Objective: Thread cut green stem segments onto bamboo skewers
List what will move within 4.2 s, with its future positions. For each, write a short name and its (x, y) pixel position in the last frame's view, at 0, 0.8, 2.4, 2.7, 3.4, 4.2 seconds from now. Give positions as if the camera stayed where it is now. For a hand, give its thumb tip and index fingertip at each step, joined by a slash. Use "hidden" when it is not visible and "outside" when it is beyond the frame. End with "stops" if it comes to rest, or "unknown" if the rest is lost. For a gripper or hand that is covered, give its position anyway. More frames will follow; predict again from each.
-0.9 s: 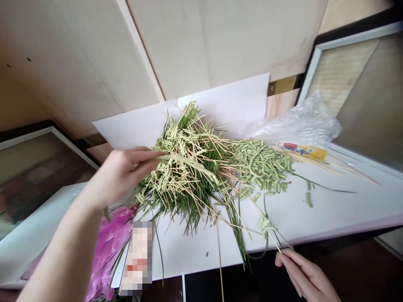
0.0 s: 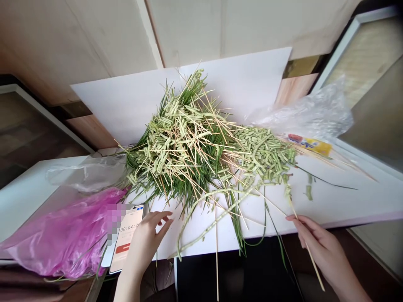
bamboo skewer with green segments: (303, 237) (296, 206) stops
long green bean stem: (196, 204) (193, 198) (239, 289) (261, 249) (226, 205) (222, 204)
left hand: (173, 220)/(174, 217) (166, 220)/(163, 220) (254, 299)/outside unknown
right hand: (294, 221)/(287, 219) (293, 214)/(297, 200) (251, 268)/(255, 272) (268, 242)/(270, 246) (217, 214)/(207, 189) (222, 208)/(230, 217)

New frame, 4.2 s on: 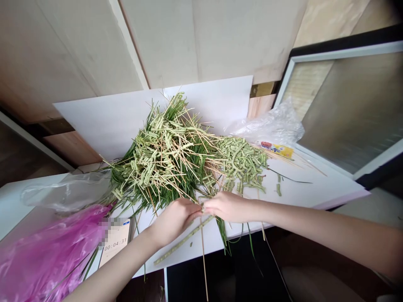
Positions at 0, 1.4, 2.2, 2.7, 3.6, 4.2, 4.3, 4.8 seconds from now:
long green bean stem: (207, 208) (210, 209) (207, 222) (243, 187) (224, 217) (223, 219) (223, 223) (239, 230)
left hand: (205, 213)/(200, 220) (195, 204)/(192, 204) (207, 227)/(209, 236) (179, 229)/(173, 242) (201, 213)/(200, 214) (207, 224)/(211, 223) (207, 230)/(212, 232) (211, 292)/outside
right hand: (205, 211)/(213, 218) (193, 199)/(201, 213) (205, 225)/(212, 234) (231, 206)/(238, 214) (193, 205)/(197, 216) (203, 219)/(213, 227) (205, 225)/(215, 233) (212, 279)/(223, 278)

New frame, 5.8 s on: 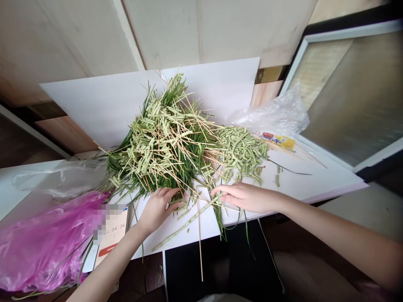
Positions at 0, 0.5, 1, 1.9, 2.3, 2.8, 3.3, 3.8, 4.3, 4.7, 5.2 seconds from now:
long green bean stem: (228, 200) (225, 212) (217, 212) (253, 186) (216, 209) (209, 213) (214, 241) (237, 261) (205, 206) hidden hidden
left hand: (182, 202)/(182, 191) (212, 209)/(210, 207) (212, 216)/(202, 217) (181, 217)/(180, 218) (210, 220)/(210, 205) (209, 216)/(206, 212) (217, 243)/(210, 258) (201, 271)/(183, 296) (183, 205)/(180, 204) (165, 217)/(166, 215) (164, 241)/(160, 243)
right hand: (220, 196)/(213, 198) (202, 192)/(208, 207) (207, 210)/(215, 222) (247, 191)/(245, 198) (215, 201)/(205, 201) (206, 213)/(215, 226) (216, 244)/(227, 255) (236, 249)/(247, 250) (201, 210)/(202, 210) (198, 199)/(194, 194) (279, 209)/(275, 209)

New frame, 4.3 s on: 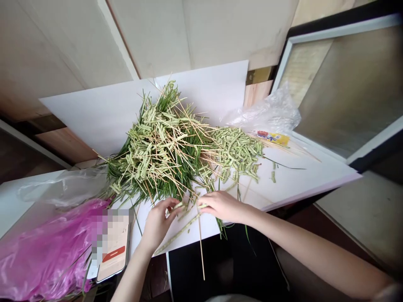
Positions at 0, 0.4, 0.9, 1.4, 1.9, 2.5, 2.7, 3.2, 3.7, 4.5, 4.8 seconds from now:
long green bean stem: (194, 219) (194, 219) (198, 216) (199, 219) (206, 220) (221, 215) (221, 213) (238, 202) (252, 177) (237, 197) (233, 196)
left hand: (182, 207)/(179, 205) (165, 218)/(166, 217) (165, 243)/(162, 245) (167, 235)/(168, 231) (167, 232)/(168, 234) (192, 224)/(190, 221) (192, 221)/(193, 218) (201, 228)/(198, 246) (182, 218)/(181, 232) (201, 208)/(201, 205) (197, 208)/(196, 205)
right hand: (200, 210)/(201, 210) (196, 199)/(192, 195) (275, 205)/(272, 204) (212, 225)/(204, 222) (170, 230)/(179, 239) (198, 221)/(200, 233) (197, 219)/(204, 230) (200, 231)/(210, 233) (215, 195)/(218, 200) (193, 207)/(187, 204) (206, 203)/(212, 213)

